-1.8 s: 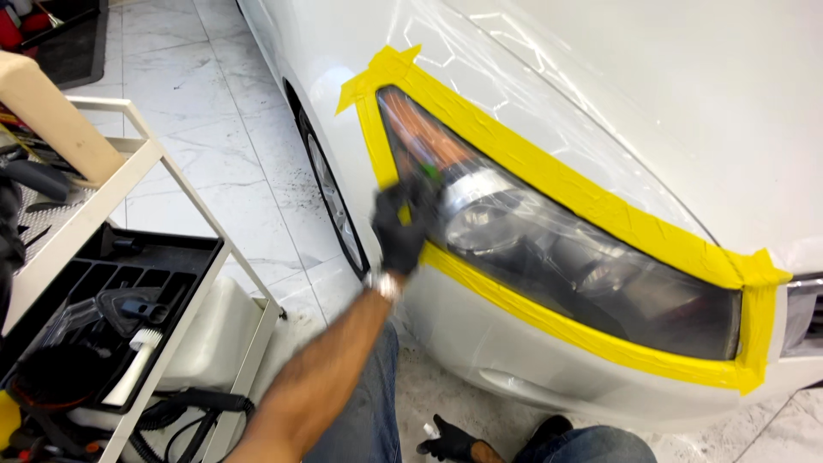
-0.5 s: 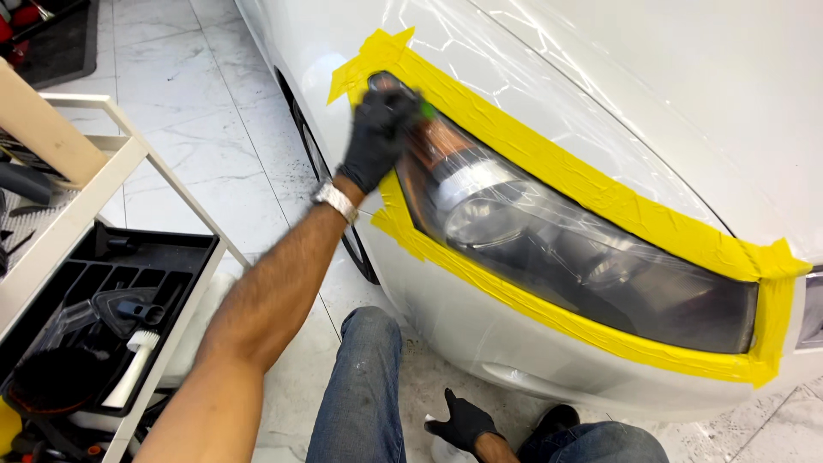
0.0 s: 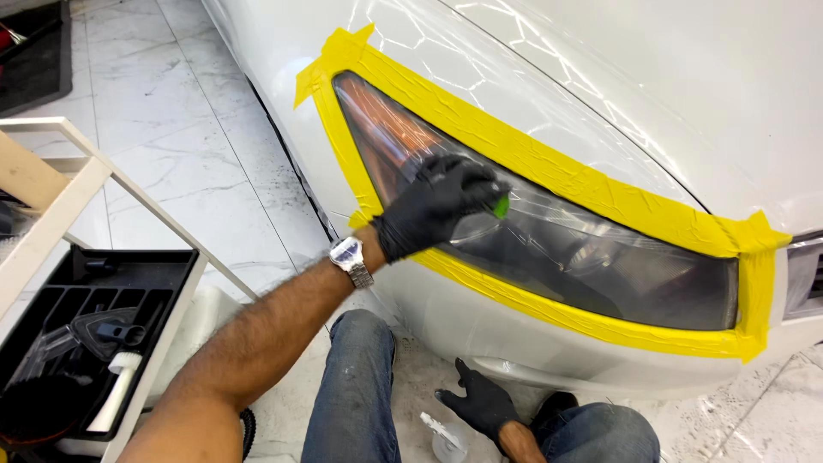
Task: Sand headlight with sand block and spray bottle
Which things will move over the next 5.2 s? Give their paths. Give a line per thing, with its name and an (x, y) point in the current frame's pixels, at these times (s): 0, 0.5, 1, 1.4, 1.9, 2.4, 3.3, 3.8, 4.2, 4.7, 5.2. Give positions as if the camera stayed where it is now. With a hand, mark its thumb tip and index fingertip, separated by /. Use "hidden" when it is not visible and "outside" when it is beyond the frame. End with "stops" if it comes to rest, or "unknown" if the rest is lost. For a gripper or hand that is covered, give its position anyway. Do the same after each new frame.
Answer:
green sanding block wrapped in sandpaper: (492, 203) (386, 116) (442, 192) (442, 201) (427, 178) (426, 192) (355, 122) (347, 70) (416, 219) (420, 229) (392, 130)
left hand: (476, 182)/(492, 174) (405, 132)/(416, 126) (423, 182)/(416, 177) (432, 200)/(428, 180) (423, 185)/(415, 167) (420, 202)/(410, 179) (365, 126)/(348, 121) (354, 73)/(331, 66) (422, 227)/(402, 217) (417, 233)/(401, 220) (401, 141)/(388, 125)
right hand: (437, 393)/(459, 361) (430, 400)/(448, 367) (429, 400)/(447, 366) (424, 401)/(442, 366) (423, 400)/(440, 366) (425, 405)/(440, 369) (427, 410)/(443, 373) (423, 414)/(437, 377) (424, 413)/(439, 377) (421, 411)/(435, 373) (418, 409)/(432, 372)

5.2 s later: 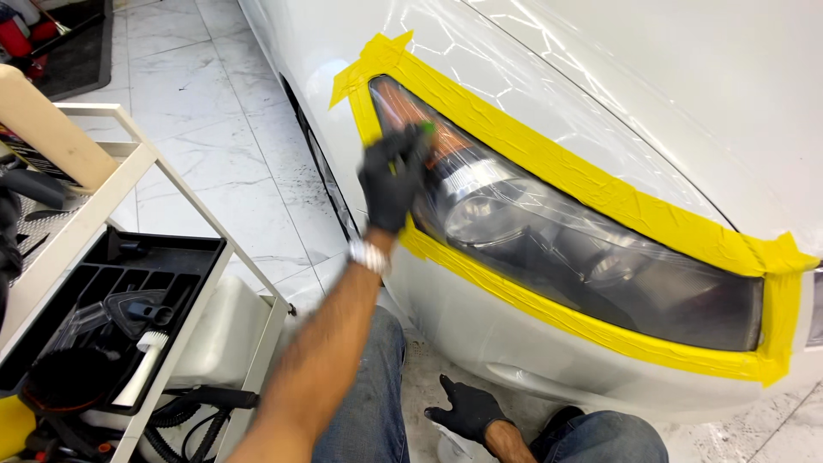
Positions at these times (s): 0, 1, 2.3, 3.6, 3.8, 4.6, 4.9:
green sanding block wrapped in sandpaper: (423, 135) (469, 399) (522, 210) (475, 152) (457, 152) (453, 154) (432, 204)
left hand: (431, 146)/(419, 130) (462, 388)/(477, 378) (451, 309)/(476, 297) (468, 385)/(452, 388) (471, 381)/(451, 384) (473, 373)/(459, 379) (472, 367)/(457, 377)
right hand: (426, 411)/(442, 377) (469, 429)/(467, 373) (510, 246)/(542, 201) (473, 166)/(481, 143) (453, 173)/(468, 173) (451, 166)/(459, 161) (443, 210)/(427, 206)

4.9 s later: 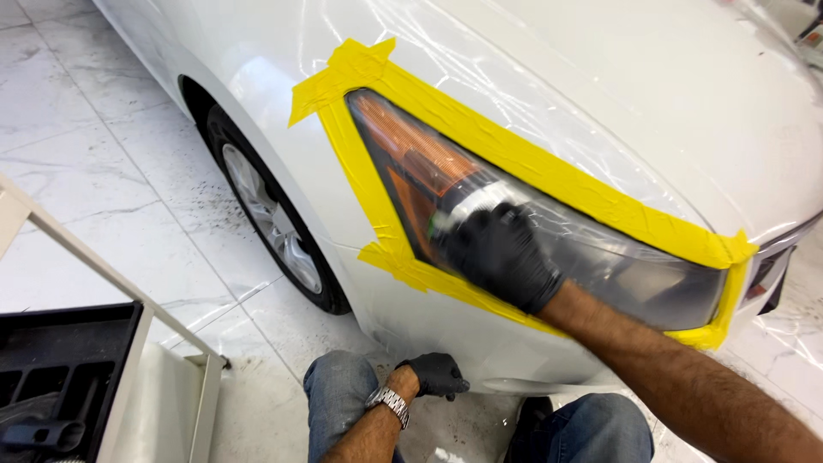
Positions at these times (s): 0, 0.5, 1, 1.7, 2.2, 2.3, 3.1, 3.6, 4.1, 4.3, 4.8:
green sanding block wrapped in sandpaper: (444, 229) (441, 183) (418, 179) (433, 142) (401, 189) (399, 184) (371, 146) (362, 100) (383, 146) (369, 136) (392, 126)
left hand: (467, 385)/(452, 397) (467, 381)/(452, 392) (466, 385)/(446, 398) (464, 376)/(446, 389) (461, 377)/(442, 390) (461, 376)/(441, 390) (461, 373)/(440, 387) stops
right hand: (457, 235)/(438, 232) (427, 204)/(474, 195) (422, 180)/(424, 180) (427, 141)/(438, 144) (398, 153)/(410, 163) (395, 179)/(394, 179) (360, 150)/(380, 142) (355, 98)/(366, 90) (385, 155)/(376, 137) (370, 122)/(370, 103) (398, 135)/(396, 118)

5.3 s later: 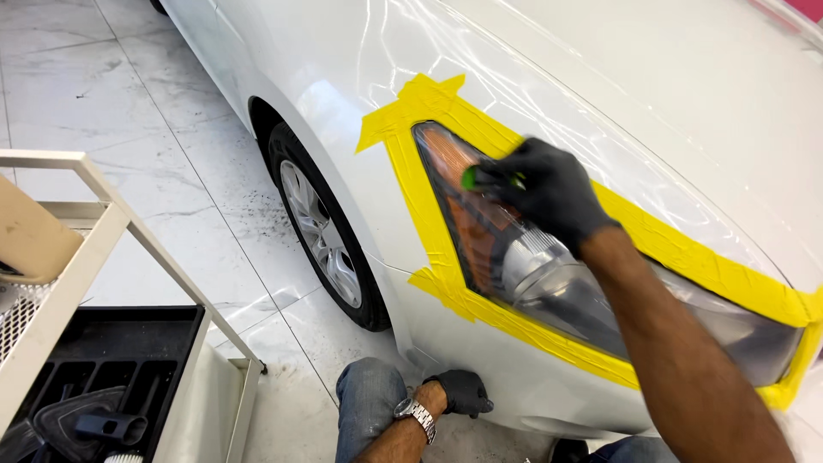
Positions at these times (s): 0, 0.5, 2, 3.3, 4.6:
green sanding block wrapped in sandpaper: (477, 179) (449, 148) (483, 173) (451, 174) (473, 175)
left hand: (493, 408)/(473, 418) (495, 412)/(478, 420) (492, 424)/(474, 432) stops
right hand: (483, 190)/(482, 164) (451, 163)/(457, 145) (477, 183)/(488, 166) (444, 179)/(453, 167) (472, 175)/(480, 169)

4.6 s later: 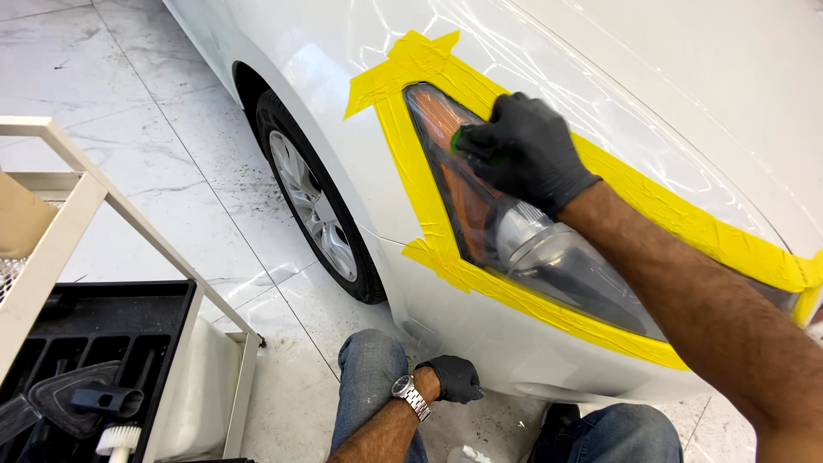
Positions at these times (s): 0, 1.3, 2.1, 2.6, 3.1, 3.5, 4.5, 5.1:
green sanding block wrapped in sandpaper: (464, 141) (500, 244) (579, 211) (698, 276) (722, 305) (713, 298) (762, 304) (701, 298)
left hand: (482, 396)/(467, 399) (477, 400)/(460, 406) (487, 403)/(471, 413) stops
right hand: (462, 142)/(471, 136) (497, 240)/(518, 253) (590, 224)/(594, 202) (698, 288)/(730, 275) (706, 316)/(723, 327) (683, 306)/(702, 321) (727, 315)/(742, 327) (690, 317)/(706, 328)

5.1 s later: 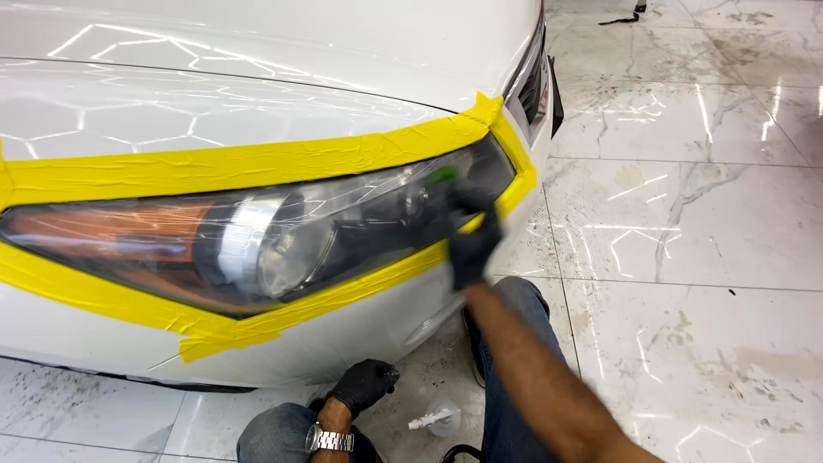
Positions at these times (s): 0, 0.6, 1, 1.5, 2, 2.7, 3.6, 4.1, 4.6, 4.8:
green sanding block wrapped in sandpaper: (445, 180) (330, 225) (452, 166) (438, 164) (383, 178) (278, 202) (325, 188) (261, 202) (228, 216) (369, 178)
left hand: (396, 373)/(391, 392) (393, 377)/(390, 395) (398, 372)/(394, 389) (400, 369)/(396, 391) (398, 371)/(394, 391) (397, 377)/(390, 391) (396, 372)/(393, 380) (397, 373)/(390, 392) (395, 374)/(389, 391) (395, 374)/(393, 374)
right hand: (449, 199)/(464, 198) (388, 225)/(407, 207) (443, 182)/(460, 180) (445, 182)/(453, 163) (395, 182)/(379, 174) (293, 199)/(282, 186) (334, 194)/(319, 181) (268, 225)/(254, 211) (246, 221)/(230, 210) (380, 184)/(372, 164)

